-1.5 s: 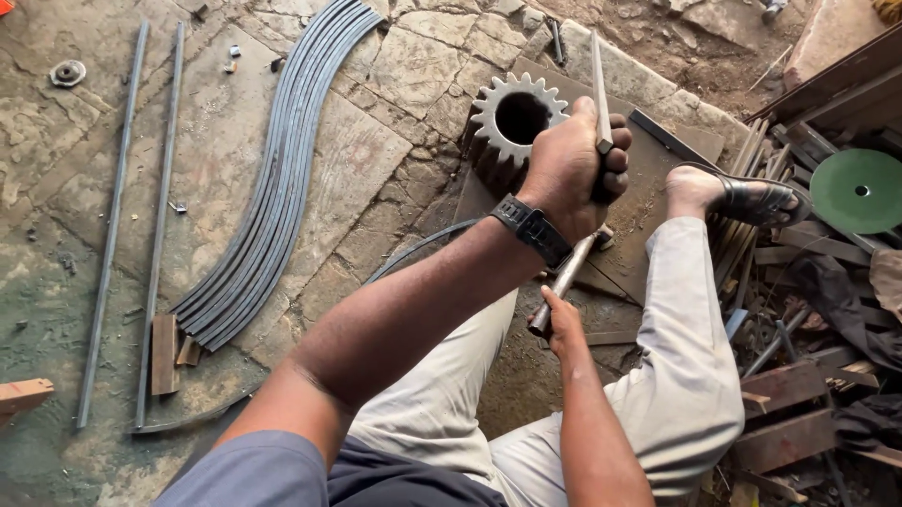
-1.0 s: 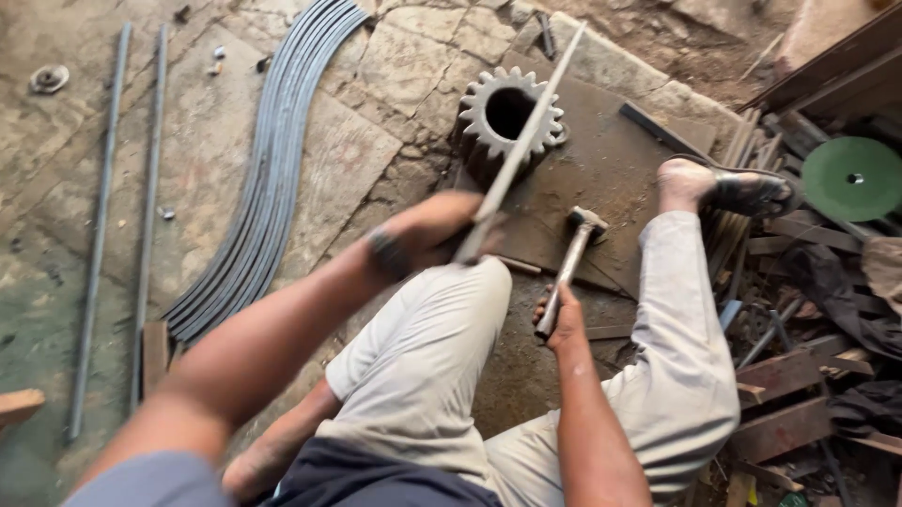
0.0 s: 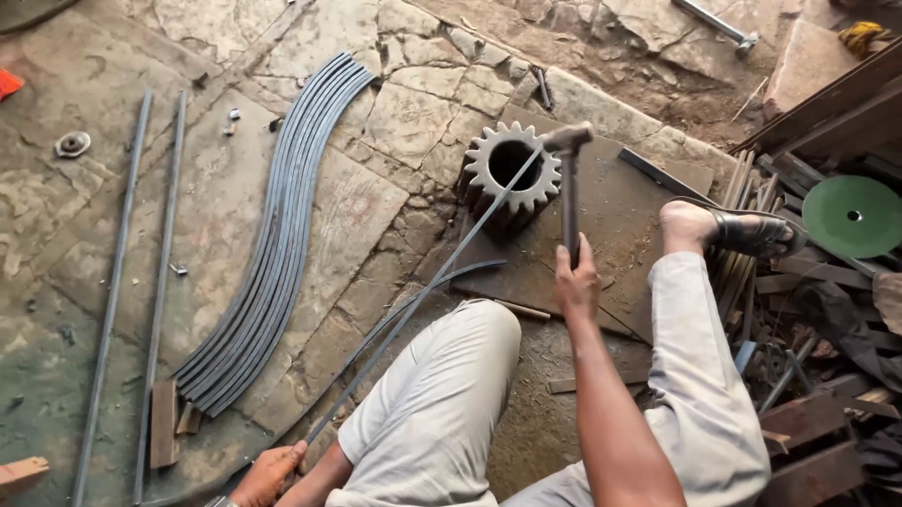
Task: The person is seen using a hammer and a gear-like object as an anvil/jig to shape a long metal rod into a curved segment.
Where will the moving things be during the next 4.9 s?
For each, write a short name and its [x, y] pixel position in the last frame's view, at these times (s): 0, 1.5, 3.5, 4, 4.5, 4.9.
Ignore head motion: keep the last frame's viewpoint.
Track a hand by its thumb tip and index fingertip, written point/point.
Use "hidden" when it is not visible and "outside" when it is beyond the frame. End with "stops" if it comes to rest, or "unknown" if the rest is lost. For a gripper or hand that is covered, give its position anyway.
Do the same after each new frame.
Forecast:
long thin metal rod: [426, 292] [535, 213] hidden hidden [422, 260] [433, 256]
hammer: [569, 200] [586, 294] hidden hidden [560, 280] [561, 291]
left hand: [303, 441]/[300, 468] [468, 324]/[479, 344] unknown
right hand: [562, 252]/[580, 236] [568, 333]/[572, 329] unknown

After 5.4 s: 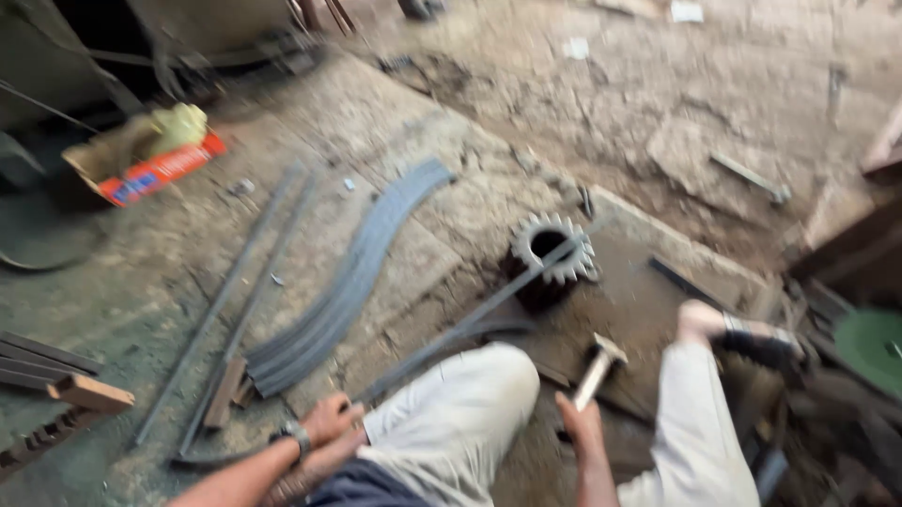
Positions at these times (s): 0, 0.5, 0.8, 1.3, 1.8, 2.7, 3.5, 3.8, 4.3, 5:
long thin metal rod: [468, 318] [522, 295] [559, 281] [552, 280] [531, 273] [517, 292] [504, 314] [495, 324] [486, 328] [460, 339]
hammer: [589, 383] [597, 396] [595, 401] [594, 403] [589, 328] [662, 232] [692, 258] [583, 292] [693, 248] [716, 288]
left hand: [361, 407]/[347, 410] [453, 340]/[445, 356] [501, 316]/[491, 330] [532, 289]/[521, 297] [528, 272]/[514, 292] [515, 294]/[503, 316] [498, 316]/[483, 335] [498, 316]/[481, 334] [483, 327]/[465, 345] [457, 342]/[440, 367]
right hand: [557, 397]/[570, 410] [605, 398]/[586, 403] [598, 400]/[579, 402] [587, 398]/[574, 409] [574, 345]/[574, 364] [613, 247]/[605, 256] [659, 265]/[652, 241] [576, 305]/[573, 323] [607, 252]/[616, 256] [615, 264]/[619, 266]

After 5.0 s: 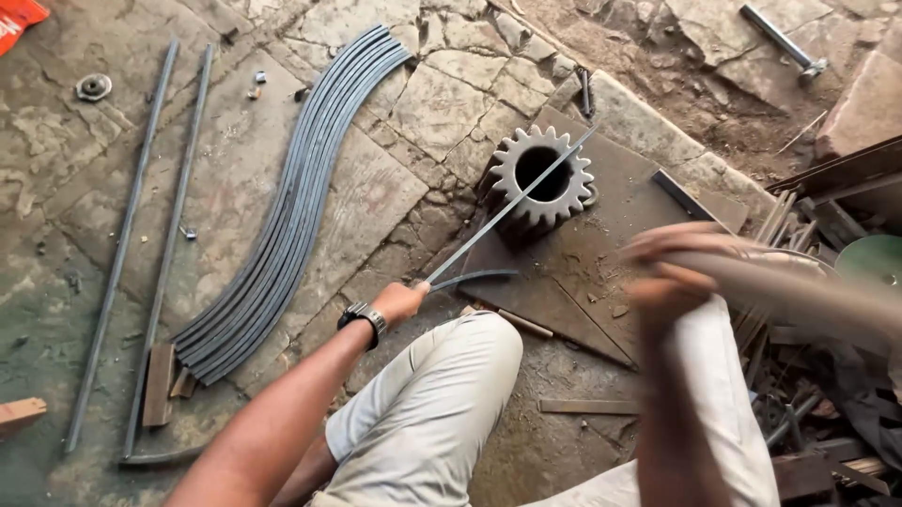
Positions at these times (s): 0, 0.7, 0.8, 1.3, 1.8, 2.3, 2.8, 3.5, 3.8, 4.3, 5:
long thin metal rod: [428, 282] [408, 295] [407, 293] [388, 280] [378, 291] [368, 278] [375, 275] [499, 215] [503, 216] [487, 229] [461, 241]
hammer: [803, 296] [789, 316] [614, 198] [736, 214] [564, 214] [857, 320] [595, 272] [788, 330] [746, 285] [708, 202] [661, 184]
left hand: [426, 287]/[409, 315] [403, 301]/[382, 328] [404, 297]/[385, 326] [381, 286]/[359, 316] [374, 287]/[353, 319] [358, 286]/[332, 318] [366, 282]/[344, 310] [495, 218]/[478, 247] [500, 217]/[484, 247] [486, 231]/[471, 260] [458, 243]/[440, 271]
right hand: [651, 246]/[648, 232] [711, 309]/[715, 215] [590, 245]/[583, 252] [663, 274]/[641, 260] [569, 241]/[566, 267] [778, 336]/[753, 247] [577, 297]/[572, 318] [694, 334]/[686, 309] [630, 278]/[625, 258] [663, 244]/[641, 245] [629, 242]/[615, 253]

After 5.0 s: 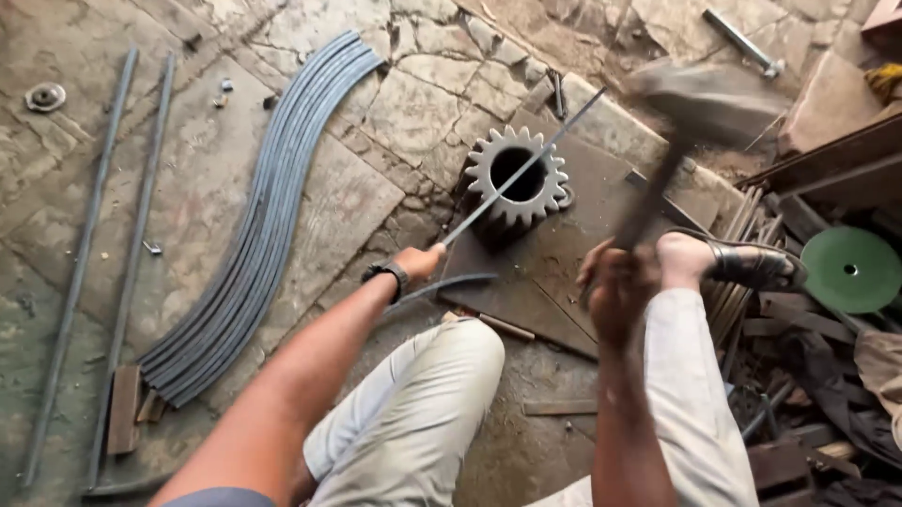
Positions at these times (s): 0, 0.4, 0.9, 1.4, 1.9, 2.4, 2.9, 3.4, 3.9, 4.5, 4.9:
long thin metal rod: [445, 244] [430, 251] [395, 256] [384, 250] [367, 248] [348, 238] [341, 246] [319, 336] [310, 383] [311, 390] [309, 391]
hammer: [648, 197] [543, 232] [819, 284] [605, 203] [570, 199] [777, 185] [590, 222] [573, 289] stops
left hand: [442, 246]/[424, 274] [431, 251]/[413, 285] [394, 258]/[370, 293] [384, 250]/[363, 283] [361, 251]/[331, 283] [337, 242]/[298, 274] [334, 248]/[290, 279] [300, 363]/[292, 358] [286, 409]/[280, 401] [305, 408]/[300, 396] [301, 408]/[296, 398]
right hand: [615, 255]/[601, 264] [534, 255]/[539, 272] [694, 296]/[673, 254] [586, 243]/[578, 260] [558, 248]/[565, 256] [662, 271]/[655, 271] [559, 260]/[574, 270] [536, 297]/[555, 264] [502, 283]/[501, 272] [505, 280]/[499, 270] [500, 280]/[493, 272]

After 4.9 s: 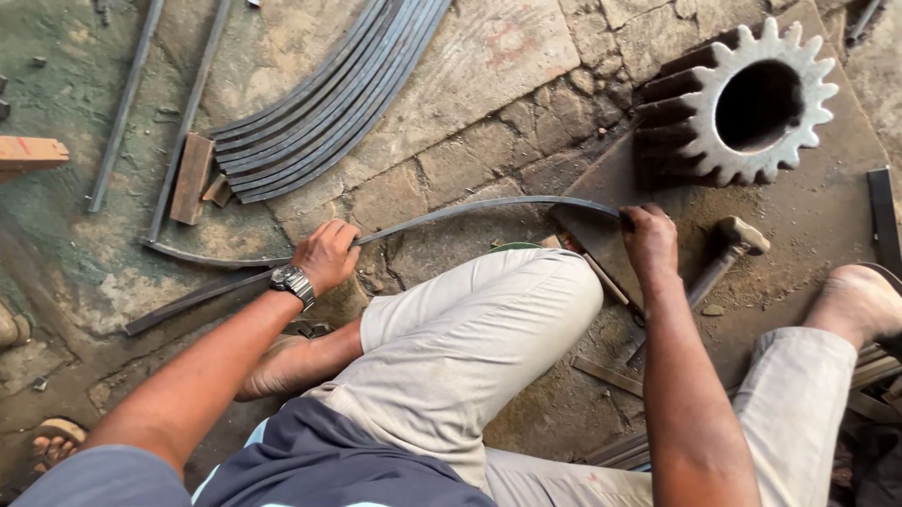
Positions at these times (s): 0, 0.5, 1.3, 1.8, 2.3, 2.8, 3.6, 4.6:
long thin metal rod: [371, 237] [379, 235] [379, 236] [383, 229] [351, 234] [610, 173] [643, 155] [373, 241]
hammer: [705, 282] [705, 282] [705, 282] [705, 282] [687, 274] [727, 309] [813, 221] [727, 304]
left hand: [356, 249]/[355, 237] [444, 209]/[446, 209] [445, 211]/[448, 208] [371, 241]/[374, 227] [326, 243]/[323, 235] [592, 176]/[564, 188] [629, 162]/[595, 176] [357, 251]/[350, 243]
right hand: [624, 220]/[622, 208] [623, 219]/[622, 204] [617, 217]/[616, 201] [611, 210]/[629, 190] [643, 307]/[667, 309] [679, 314]/[675, 319] [738, 257]/[795, 249] [621, 234]/[630, 213]

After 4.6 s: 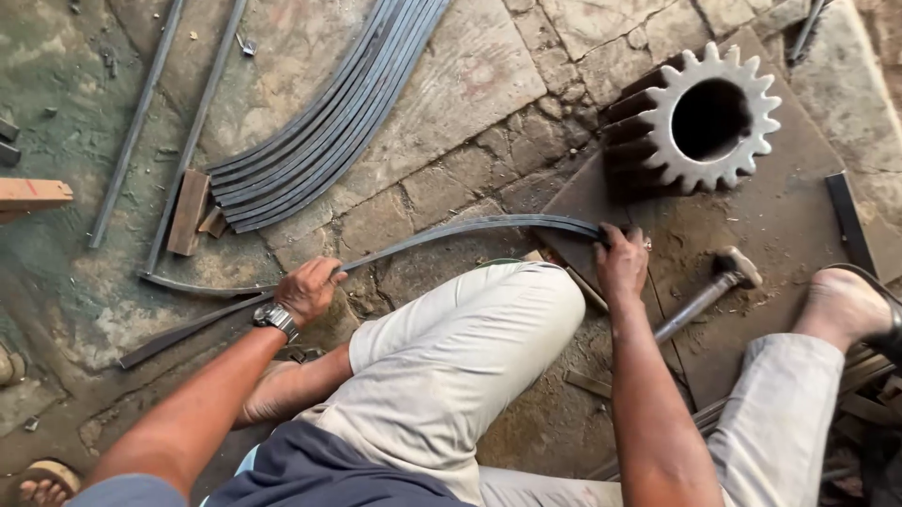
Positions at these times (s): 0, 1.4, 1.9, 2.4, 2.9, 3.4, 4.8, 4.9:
long thin metal rod: [358, 263] [357, 271] [357, 271] [376, 264] [382, 262] [370, 259] [372, 265] [375, 264]
left hand: [343, 274]/[336, 267] [411, 255]/[411, 245] [409, 251]/[406, 248] [476, 227]/[477, 226] [473, 229]/[478, 224] [386, 258]/[386, 246] [373, 272]/[371, 264] [373, 271]/[369, 265]
right hand: [598, 245]/[604, 224] [590, 235]/[583, 218] [588, 238]/[586, 218] [657, 346]/[679, 349] [654, 337]/[672, 341] [590, 249]/[600, 217] [654, 333]/[689, 338] [645, 328]/[667, 333]

